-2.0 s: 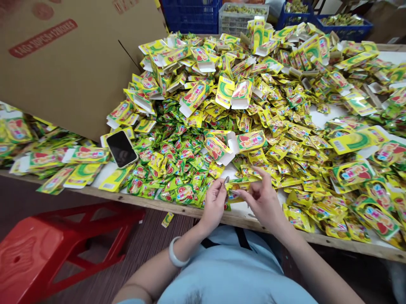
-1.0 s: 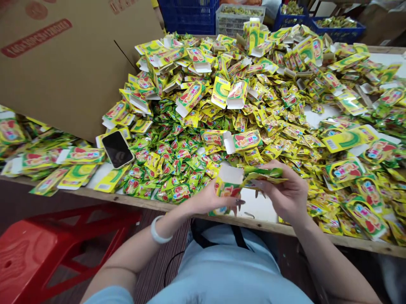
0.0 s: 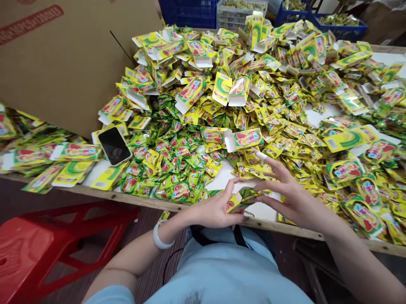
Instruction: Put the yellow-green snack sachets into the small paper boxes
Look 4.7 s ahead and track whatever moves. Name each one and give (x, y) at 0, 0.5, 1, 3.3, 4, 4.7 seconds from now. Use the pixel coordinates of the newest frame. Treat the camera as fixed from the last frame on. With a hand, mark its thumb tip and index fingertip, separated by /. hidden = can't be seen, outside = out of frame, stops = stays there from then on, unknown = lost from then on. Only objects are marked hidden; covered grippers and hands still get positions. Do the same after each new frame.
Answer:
small yellow-green paper box: (235, 203) (248, 215) hidden hidden hidden hidden
small yellow-green paper box: (246, 139) (246, 139) (246, 139) hidden (242, 169) hidden
bunch of yellow-green snack sachets: hidden hidden hidden (270, 142) (252, 164) hidden
left hand: (244, 218)/(247, 181) (263, 241)/(257, 201) (223, 204)/(220, 197) unknown
right hand: (257, 198)/(249, 194) (257, 215)/(255, 228) unknown

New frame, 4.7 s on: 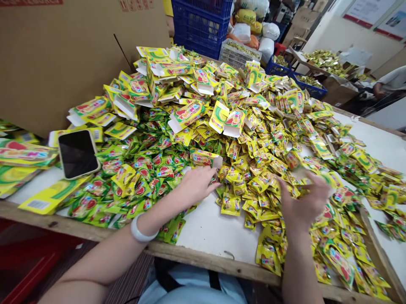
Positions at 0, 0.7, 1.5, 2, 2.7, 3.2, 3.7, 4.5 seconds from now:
small yellow-green paper box: (205, 158) (205, 158) (212, 160) (219, 175) (231, 201) (237, 200) (321, 167) hidden
bunch of yellow-green snack sachets: hidden (248, 183) (255, 181) (262, 185) (247, 201) hidden hidden hidden

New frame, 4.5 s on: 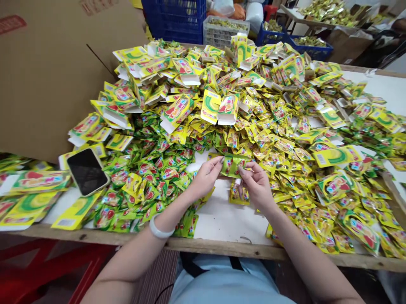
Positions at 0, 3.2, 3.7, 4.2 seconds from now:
bunch of yellow-green snack sachets: (232, 166) hidden hidden (246, 168)

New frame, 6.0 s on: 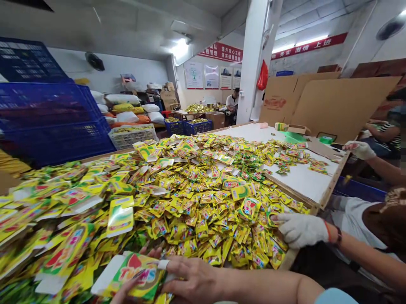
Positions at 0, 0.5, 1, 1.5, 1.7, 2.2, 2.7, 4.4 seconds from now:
small yellow-green paper box: hidden hidden (188, 280) (193, 292) (193, 297) (201, 302) (203, 289) (238, 197)
bunch of yellow-green snack sachets: hidden (189, 254) (188, 267) (193, 269) (191, 272) (197, 275) hidden hidden
right hand: outside/(161, 295) (188, 260)/(193, 259) (195, 268)/(188, 266) (196, 280)/(192, 273) (194, 280)/(189, 279) (201, 284)/(196, 275) (201, 278)/(197, 279) unknown

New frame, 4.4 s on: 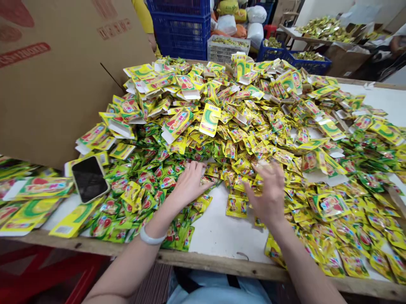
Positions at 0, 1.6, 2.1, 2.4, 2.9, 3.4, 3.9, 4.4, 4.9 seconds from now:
small yellow-green paper box: (210, 119) (210, 119) (210, 119) (210, 119) (233, 164) (229, 173) (238, 184) (234, 193) (222, 206)
bunch of yellow-green snack sachets: hidden (241, 186) (242, 181) (238, 193) (244, 184) (244, 197) (277, 176) (251, 182) (245, 185)
left hand: (214, 180)/(208, 168) (231, 176)/(230, 165) (236, 194)/(232, 165) (230, 199)/(246, 166) (218, 150)/(222, 147) (236, 185)/(239, 178) (249, 198)/(248, 197) (247, 202)/(243, 195) (243, 202)/(240, 206)

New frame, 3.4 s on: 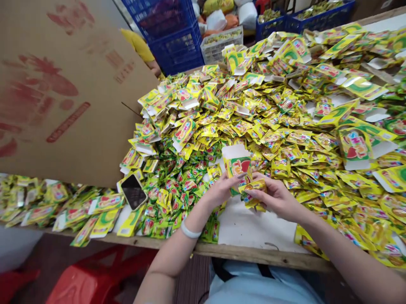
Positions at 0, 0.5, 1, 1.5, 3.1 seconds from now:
small yellow-green paper box: (238, 167) (248, 176) (248, 185) (236, 199) hidden
bunch of yellow-green snack sachets: (254, 187) (286, 160) (261, 171) (255, 176) hidden
left hand: (245, 178)/(250, 170) (261, 187)/(263, 187) (262, 192)/(260, 186) (255, 192)/(256, 197) (236, 182)/(230, 171)
right hand: (248, 191)/(241, 192) (286, 160)/(288, 166) (259, 175)/(262, 175) (252, 180)/(254, 180) (263, 175)/(262, 161)

